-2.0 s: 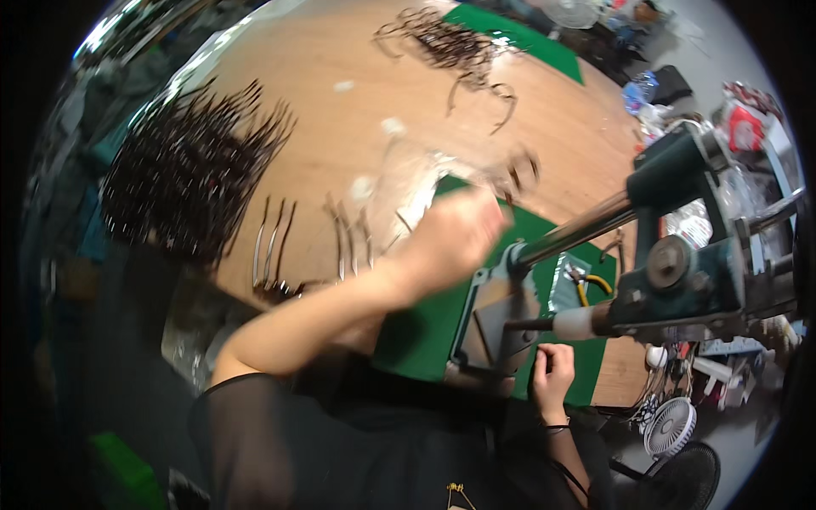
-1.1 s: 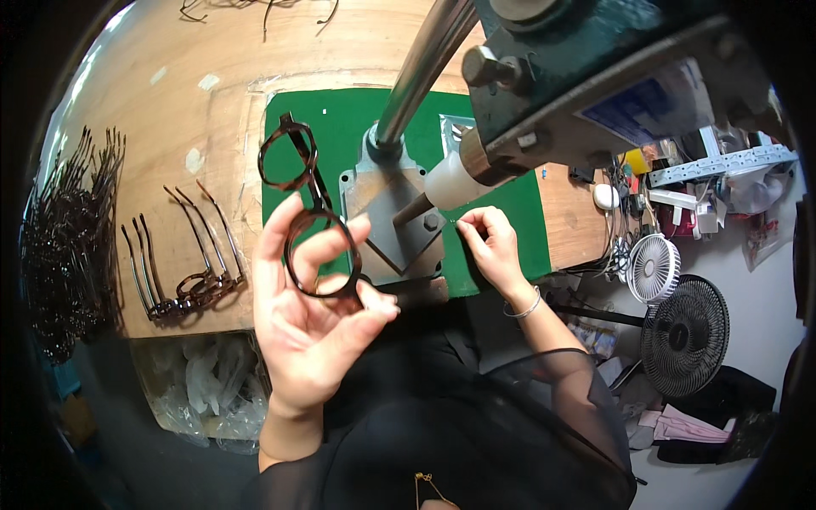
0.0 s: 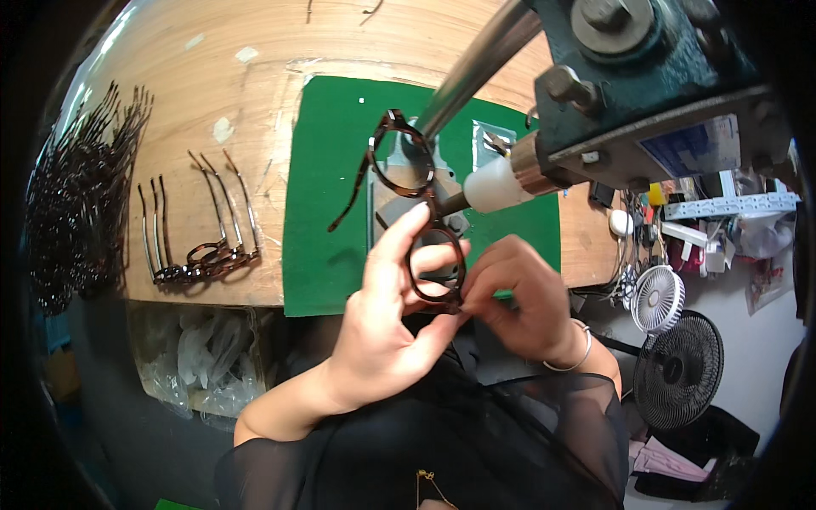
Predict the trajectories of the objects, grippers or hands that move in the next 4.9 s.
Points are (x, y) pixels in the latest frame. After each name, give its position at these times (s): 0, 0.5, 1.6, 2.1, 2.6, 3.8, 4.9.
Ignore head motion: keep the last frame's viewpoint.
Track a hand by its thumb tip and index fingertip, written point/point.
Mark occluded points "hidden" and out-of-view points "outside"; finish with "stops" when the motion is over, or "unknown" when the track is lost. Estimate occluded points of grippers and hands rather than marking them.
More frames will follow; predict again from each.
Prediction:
round tortoiseshell glasses frame: (427, 210) (424, 213) (474, 115) (483, 105) (483, 98) (408, 248) (442, 351)
left hand: (452, 318)/(413, 209) (443, 325)/(410, 212) (524, 238)/(473, 108) (541, 210)/(497, 126) (522, 208)/(481, 108) (392, 248)/(396, 229) (451, 349)/(461, 293)
right hand: (465, 302)/(475, 294) (450, 314)/(459, 304) (760, 258)/(759, 230) unknown

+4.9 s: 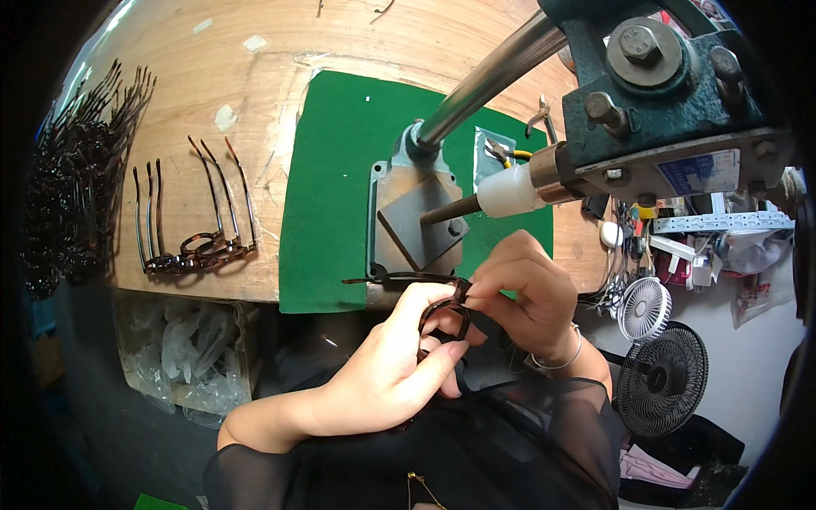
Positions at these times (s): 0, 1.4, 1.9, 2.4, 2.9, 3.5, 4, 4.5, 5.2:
round tortoiseshell glasses frame: (442, 351) (487, 256) (501, 246) (319, 239) (236, 238) hidden hidden hidden hidden
round tortoiseshell glasses frame: hidden hidden hidden hidden hidden hidden hidden (240, 10) (238, 58)
tangled pile of glasses frames: outside outside outside outside outside outside outside (349, 51) (357, 56)
left hand: (452, 348)/(462, 293) (522, 227)/(498, 173) (529, 233)/(504, 170) (334, 254)/(326, 205) (261, 250)/(257, 227) outside outside (310, 84)/(329, 51) (324, 87)/(344, 100)

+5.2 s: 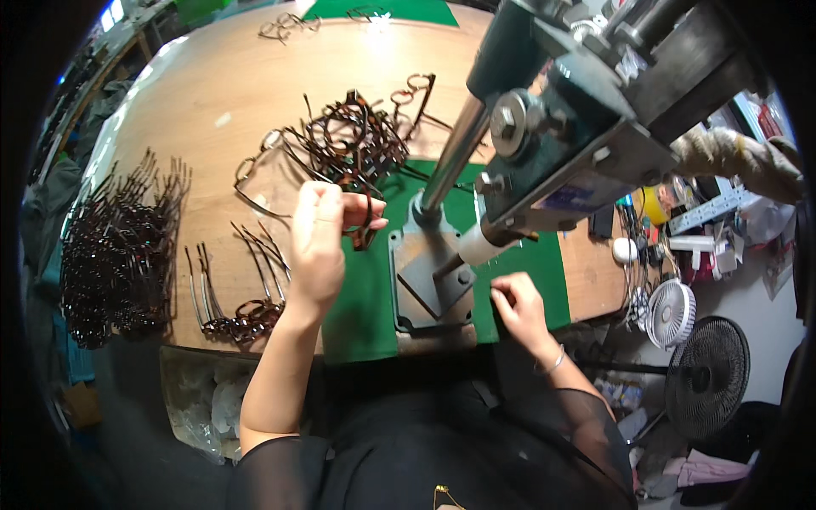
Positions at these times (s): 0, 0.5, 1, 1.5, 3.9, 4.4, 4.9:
round tortoiseshell glasses frame: (362, 219) (368, 238) (376, 258) (419, 260) (451, 182) (375, 241) (421, 293)
left hand: (331, 187)/(347, 193) (407, 320)/(351, 266) (437, 343)/(365, 252) (454, 343)/(410, 255) (511, 259)/(458, 184) (444, 330)/(372, 232) (417, 303)/(406, 285)
right hand: (495, 293)/(498, 287) (512, 278)/(514, 259) (482, 280)/(487, 276) (458, 337)/(467, 326) unknown

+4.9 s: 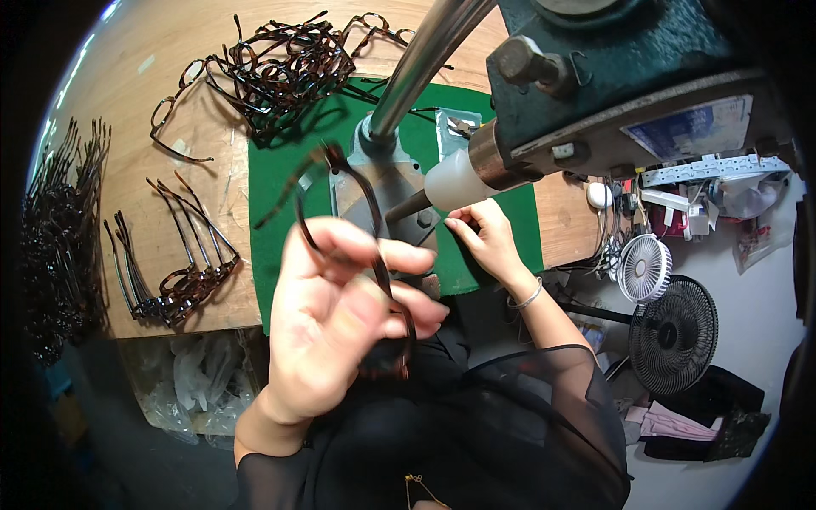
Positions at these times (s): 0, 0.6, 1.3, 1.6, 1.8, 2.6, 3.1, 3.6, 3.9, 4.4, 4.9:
round tortoiseshell glasses frame: (375, 255) (419, 326) (429, 340) (431, 339) (424, 277) (450, 246) (390, 263) (263, 295) (207, 285) hidden hidden
small stack of glasses frames: (182, 283) (182, 283) (182, 283) (182, 283) (182, 283) (182, 283) (182, 283) (182, 283) (174, 275) (64, 295) hidden
left hand: (370, 275)/(354, 242) (432, 332)/(430, 275) (441, 344)/(444, 285) (442, 346)/(444, 282) (452, 271)/(427, 190) (481, 224)/(442, 162) (423, 233)/(407, 176) (286, 310)/(281, 281) (215, 277)/(188, 255) (73, 309)/(55, 294) (205, 77)/(203, 80)
right hand: (452, 223)/(458, 218) (434, 277)/(443, 267) (442, 287)/(452, 273) (445, 290)/(455, 268) (506, 218)/(518, 200) unknown

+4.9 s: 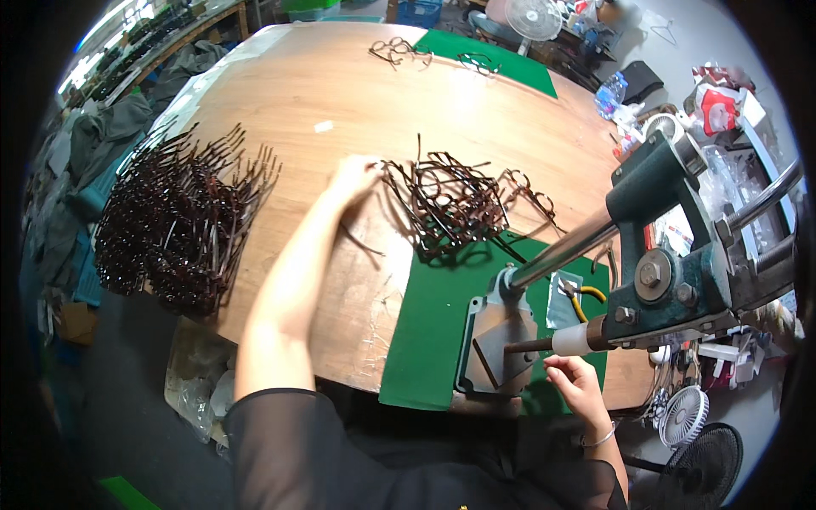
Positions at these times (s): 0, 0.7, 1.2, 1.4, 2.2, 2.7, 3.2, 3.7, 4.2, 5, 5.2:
round tortoiseshell glasses frame: (363, 178) (334, 333) (377, 294) (420, 294) (519, 342) (531, 345) (532, 345) (542, 298) (576, 281) (570, 285) (521, 315)
cloth-wrapped press lever: hidden hidden hidden hidden hidden hidden hidden hidden (760, 350) (786, 320) (786, 320)
left hand: (384, 172)/(379, 171) (302, 307)/(301, 296) (365, 327)/(372, 309) (423, 339)/(403, 284) (517, 416)/(512, 338) (523, 422)/(524, 343) (525, 423)/(524, 342) (554, 387)/(541, 298) (593, 357)/(573, 282) (578, 364)/(569, 287) (545, 397)/(520, 304)
right hand: (551, 370)/(547, 364) (554, 371)/(563, 347) (538, 360)/(543, 357) (539, 358)/(544, 356) (525, 411)/(532, 405) (530, 416)/(538, 408) (530, 420)/(538, 408) (596, 376)/(604, 370) unknown

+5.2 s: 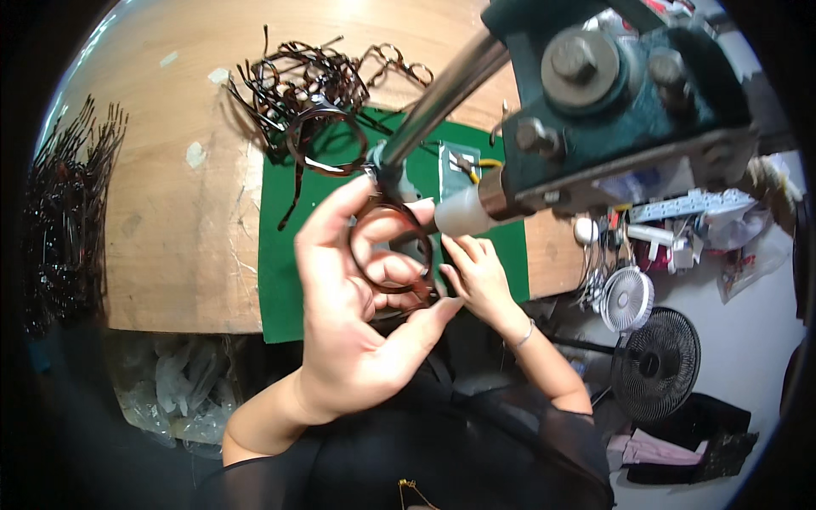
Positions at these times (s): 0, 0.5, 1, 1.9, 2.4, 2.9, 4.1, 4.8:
round tortoiseshell glasses frame: (370, 189) (356, 250) (417, 337) (414, 363) (418, 356) (454, 280) (283, 255) (239, 283)
cloth-wrapped press lever: (778, 185) hidden hidden hidden hidden (763, 180) (759, 201) (759, 201)
left hand: (443, 302)/(363, 173) (402, 311)/(338, 213) (427, 343)/(426, 299) (428, 371)/(433, 320) (436, 356)/(437, 300) (479, 245)/(462, 198) (303, 264)/(299, 225) (290, 103)/(286, 104)
right hand: (448, 267)/(451, 240) (457, 249)/(461, 245) (458, 280)/(463, 276) (435, 327)/(443, 311) (468, 307)/(480, 285) (788, 276)/(784, 240) (602, 229)/(612, 193) (476, 268)/(475, 256)

